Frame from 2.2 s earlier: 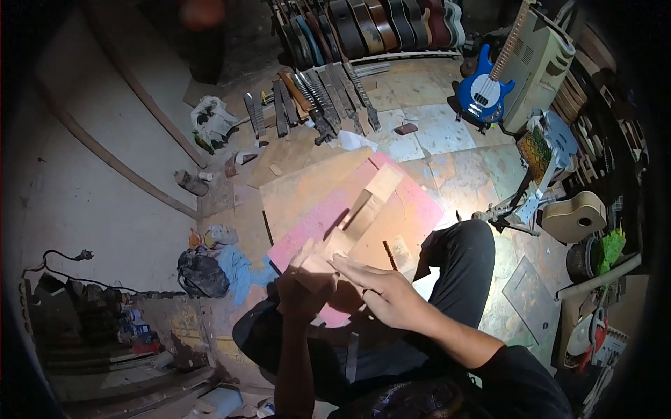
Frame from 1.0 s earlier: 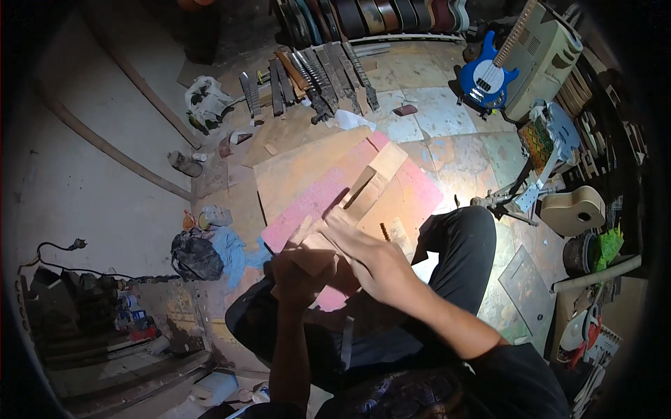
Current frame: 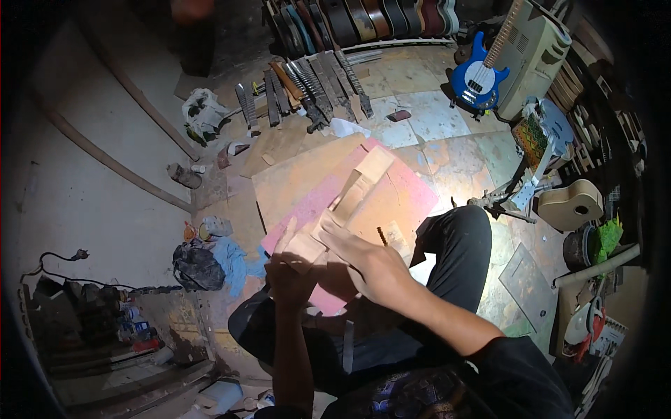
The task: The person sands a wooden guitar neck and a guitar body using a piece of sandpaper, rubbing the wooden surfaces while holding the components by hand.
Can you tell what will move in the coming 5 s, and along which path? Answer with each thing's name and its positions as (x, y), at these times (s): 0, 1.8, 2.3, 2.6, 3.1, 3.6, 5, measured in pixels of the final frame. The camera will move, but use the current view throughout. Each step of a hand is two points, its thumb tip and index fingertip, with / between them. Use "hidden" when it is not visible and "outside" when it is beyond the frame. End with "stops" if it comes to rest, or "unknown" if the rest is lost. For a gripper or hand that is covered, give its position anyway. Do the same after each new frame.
unfinished wooden guitar body: (335, 217) (330, 230) (338, 221) (335, 223) stops
folded piece of sandpaper: (321, 227) (280, 250) (309, 245) (303, 238) (317, 259) (312, 255) (314, 242)
left hand: (323, 262)/(307, 265) (312, 274)/(293, 244) (317, 255)/(295, 217) (315, 265)/(291, 223) (315, 269)/(280, 219) (324, 258)/(281, 214) (322, 262)/(289, 217)
right hand: (348, 263)/(327, 231) (332, 287)/(303, 260) (338, 292)/(318, 256) (322, 288)/(310, 245) (332, 288)/(314, 250) (340, 293)/(319, 254) (351, 274)/(316, 239)

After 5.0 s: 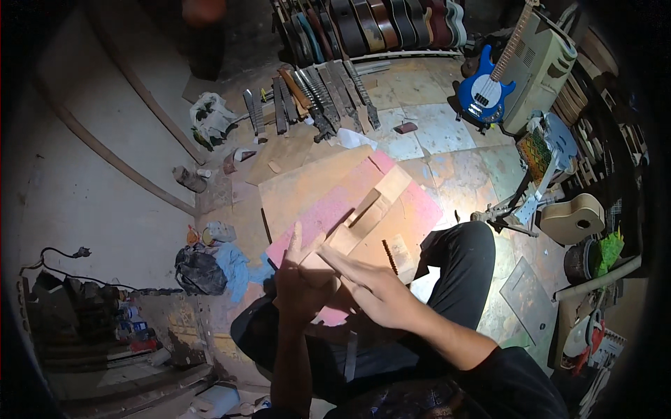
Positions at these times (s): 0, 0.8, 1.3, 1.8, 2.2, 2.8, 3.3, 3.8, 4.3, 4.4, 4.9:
unfinished wooden guitar body: (344, 239) (350, 230) (349, 233) (351, 259) (363, 266) (367, 272) (364, 276) (357, 275) (355, 277) (354, 279) (345, 272)
folded piece of sandpaper: (323, 255) (327, 236) (339, 240) (345, 275) (358, 284) (361, 287) (360, 300) (359, 305) (348, 318) (364, 319) (400, 258)
left hand: (329, 274)/(298, 228) (330, 274)/(318, 241) (333, 274)/(313, 235) (355, 296)/(314, 254) (379, 312)/(329, 268) (384, 316)/(331, 275) (384, 316)/(327, 276) (384, 315)/(310, 271) (392, 321)/(322, 265) (395, 321)/(322, 265) (361, 297)/(321, 256)
right hand: (358, 287)/(325, 252) (363, 266)/(338, 234) (364, 266)/(345, 236) (381, 297)/(346, 270) (398, 304)/(360, 286) (397, 306)/(368, 287) (406, 322)/(366, 300) (415, 321)/(363, 308) (405, 322)/(360, 320) (404, 321)/(357, 319) (441, 300)/(398, 274)

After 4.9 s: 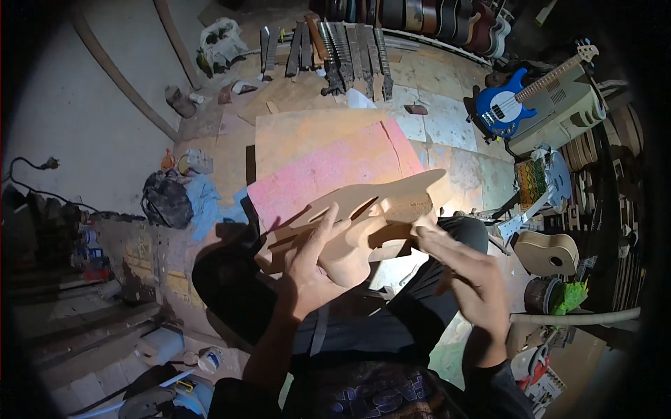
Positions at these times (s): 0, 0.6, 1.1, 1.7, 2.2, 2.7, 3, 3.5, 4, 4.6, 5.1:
unfinished wooden guitar body: (351, 227) (363, 204) (366, 200) (347, 191) (328, 181) (309, 180) (309, 181) (327, 189) (335, 193) stops
folded piece of sandpaper: (420, 227) (354, 198) (352, 206) (400, 148) (366, 141) (344, 138) (349, 137) (368, 150) (315, 220) (320, 201) (322, 213)
left hand: (359, 260)/(331, 202) (346, 246)/(328, 188) (335, 234)/(322, 188) (324, 229)/(303, 184) (273, 167)/(253, 149) (268, 170)/(235, 150) (258, 174)/(236, 152) (300, 209)/(277, 175) (307, 213)/(284, 198) (312, 217)/(283, 213) (301, 220)/(282, 223)
right hand: (449, 284)/(419, 243) (377, 245)/(353, 206) (372, 251)/(354, 206) (417, 197)/(401, 145) (372, 197)/(367, 141) (350, 195)/(345, 138) (356, 191)/(351, 137) (378, 201)/(367, 152) (310, 257)/(308, 217) (330, 233)/(322, 188) (331, 242)/(326, 199)

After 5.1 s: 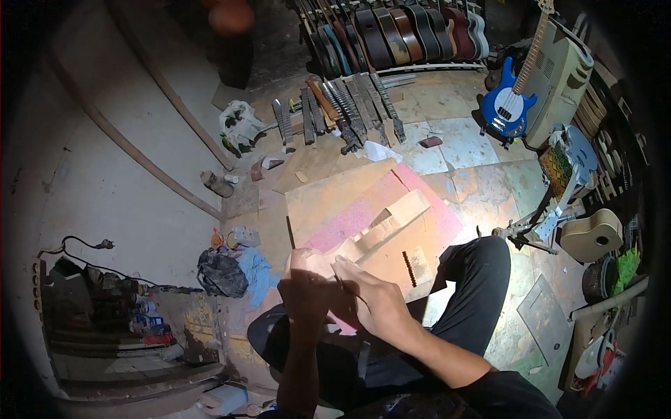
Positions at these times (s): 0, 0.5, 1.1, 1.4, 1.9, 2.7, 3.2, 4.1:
unfinished wooden guitar body: (354, 248) (352, 244) (358, 243) (353, 237) (334, 228) (347, 220) (350, 223) (344, 221)
folded piece of sandpaper: (338, 270) (334, 267) (349, 261) (353, 276) (383, 279) (332, 214) (327, 221) (327, 222)
left hand: (330, 278)/(314, 283) (328, 275)/(316, 280) (334, 275)/(317, 280) (335, 255)/(303, 234) (286, 226)/(281, 213) (299, 223)/(304, 224) (303, 224)/(307, 225) (297, 224)/(303, 223)
right hand: (351, 292)/(338, 259) (344, 299)/(336, 264) (372, 290)/(348, 257) (381, 296)/(353, 275) (405, 289)/(387, 269) (328, 259)/(320, 221) (331, 258)/(327, 219) (323, 263)/(327, 214)

